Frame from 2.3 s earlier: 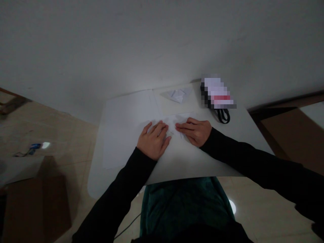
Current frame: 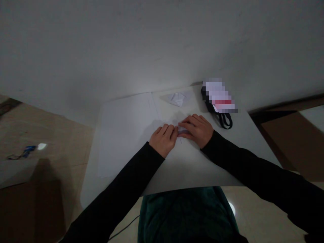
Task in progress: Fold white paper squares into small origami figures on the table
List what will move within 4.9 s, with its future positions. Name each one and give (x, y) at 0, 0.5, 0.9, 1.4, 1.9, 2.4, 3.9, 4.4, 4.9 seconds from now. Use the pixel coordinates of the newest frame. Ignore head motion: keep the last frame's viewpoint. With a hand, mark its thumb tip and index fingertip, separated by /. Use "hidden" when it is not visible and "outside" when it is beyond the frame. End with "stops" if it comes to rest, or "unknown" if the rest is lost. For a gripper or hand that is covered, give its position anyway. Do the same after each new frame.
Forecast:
white folded paper sheet: (180, 131) (178, 136) (179, 138) (181, 132) (182, 132) (183, 130) (169, 109) (174, 145) (174, 141)
left hand: (175, 134)/(178, 129) (178, 140)/(179, 126) (177, 139)/(176, 127) (179, 142)/(170, 129) (170, 140)/(182, 128) (169, 134)/(184, 128) (162, 120)/(163, 118) (169, 144)/(170, 129) (169, 134)/(166, 132)
right hand: (177, 135)/(179, 125) (179, 136)/(174, 131) (180, 138)/(174, 128) (191, 131)/(190, 121) (193, 130)/(190, 121) (193, 129)/(190, 123) (173, 121)/(175, 121) (185, 144)/(180, 139) (178, 140)/(176, 133)

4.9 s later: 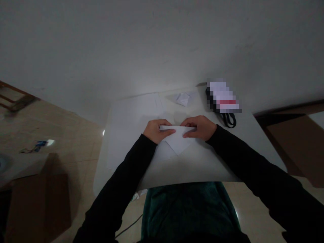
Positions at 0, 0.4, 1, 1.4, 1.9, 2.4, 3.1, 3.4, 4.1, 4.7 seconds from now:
white folded paper sheet: (179, 138) (180, 135) (183, 139) (185, 140) (187, 139) (186, 140) (181, 145) (175, 144) (181, 144) (183, 150)
left hand: (174, 130)/(171, 129) (178, 131)/(174, 126) (178, 133)/(180, 127) (186, 147)/(182, 131) (184, 149)/(187, 134) (184, 149)/(182, 132) (188, 151)/(174, 132) (181, 153)/(161, 133) (178, 147)/(164, 134) (179, 150)/(171, 149)
right hand: (183, 137)/(181, 130) (182, 131)/(184, 128) (190, 131)/(192, 130) (194, 131)/(192, 134) (203, 136)/(193, 136) (201, 138)/(193, 138) (187, 142)/(179, 135) (202, 140)/(191, 135) (204, 143)/(194, 137) (188, 148)/(184, 138)

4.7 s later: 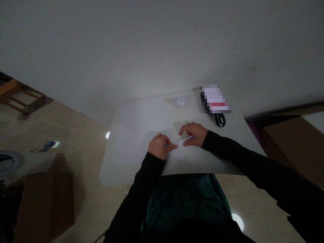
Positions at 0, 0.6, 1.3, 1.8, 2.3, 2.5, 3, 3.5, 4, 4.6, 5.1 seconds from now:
white folded paper sheet: (180, 146) (175, 112) (181, 117) (180, 114) (176, 117) (176, 116) (178, 114) stops
left hand: (176, 146)/(169, 145) (170, 111)/(161, 101) (179, 120)/(174, 118) (173, 118)/(171, 116) (166, 116)/(171, 118) (169, 116)/(173, 117) (169, 115)/(175, 112) (174, 115)/(170, 110) (182, 119)/(178, 113) (185, 119)/(180, 117) (185, 119)/(181, 116)
right hand: (184, 145)/(181, 136) (174, 123)/(181, 123) (175, 123)/(176, 120) (190, 112)/(186, 109) (187, 113)/(182, 114) (186, 114)/(182, 115) (186, 115)/(186, 108) (186, 123)/(182, 118) (187, 115)/(185, 116) (187, 115)/(186, 115) (187, 112)/(195, 110)

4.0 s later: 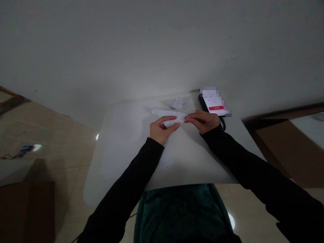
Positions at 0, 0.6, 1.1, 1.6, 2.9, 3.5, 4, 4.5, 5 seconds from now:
white folded paper sheet: (176, 117) (175, 117) (175, 118) (175, 120) (181, 118) (180, 118) (178, 116) (178, 113) (180, 107)
left hand: (180, 124)/(175, 118) (183, 124)/(178, 121) (184, 124)/(179, 121) (185, 126)/(179, 116) (164, 124)/(163, 119) (164, 118)/(154, 118) (162, 117)/(160, 110) (162, 116)/(162, 113) (165, 113)/(162, 116)
right hand: (186, 120)/(184, 121) (187, 120)/(185, 120) (186, 117)/(195, 115) (185, 118)/(191, 113) (196, 111)/(197, 101) (196, 111)/(205, 104) (197, 114)/(198, 114) (195, 119)/(195, 112) (195, 110)/(198, 111)

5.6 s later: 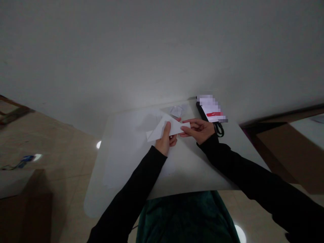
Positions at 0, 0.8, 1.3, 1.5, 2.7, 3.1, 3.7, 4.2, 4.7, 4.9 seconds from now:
white folded paper sheet: (168, 126) (166, 127) (167, 127) (167, 127) (173, 121) (174, 120) stops
left hand: (169, 121)/(177, 120) (176, 126)/(184, 122) (176, 126)/(182, 123) (175, 125)/(182, 123) (167, 121)/(169, 126) (166, 120)/(165, 119) (166, 122)/(163, 117) stops
right hand: (183, 128)/(185, 122) (182, 127)/(180, 133) (184, 126)/(183, 138) (184, 125)/(183, 139) (186, 124)/(184, 129) (186, 125)/(185, 128) (186, 126)/(186, 127) (186, 125)/(187, 127) (187, 124)/(187, 126) (187, 122)/(187, 124)

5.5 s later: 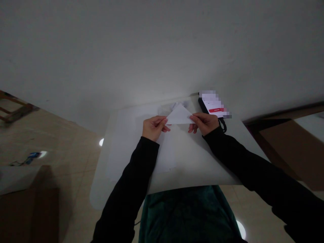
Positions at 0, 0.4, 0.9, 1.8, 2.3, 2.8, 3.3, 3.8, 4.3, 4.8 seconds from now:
white folded paper sheet: (180, 115) (182, 115) (175, 121) (182, 123) (183, 126) (179, 127) (179, 127) (188, 129) (188, 128) (181, 126)
left hand: (169, 119)/(169, 119) (169, 122)/(170, 119) (178, 126)/(174, 114) (186, 131)/(181, 115) (184, 133)/(182, 114) (178, 128)/(179, 115) (178, 122)/(165, 123) (186, 130)/(186, 116) (181, 126)/(185, 117) (176, 124)/(179, 117)
right hand: (190, 116)/(188, 120) (193, 114)/(192, 117) (184, 124)/(185, 127) (183, 135)/(181, 120) (185, 132)/(183, 117) (188, 130)/(179, 120) (192, 128)/(184, 124) (187, 125)/(189, 123) (189, 122)/(187, 117) (189, 124)/(182, 120)

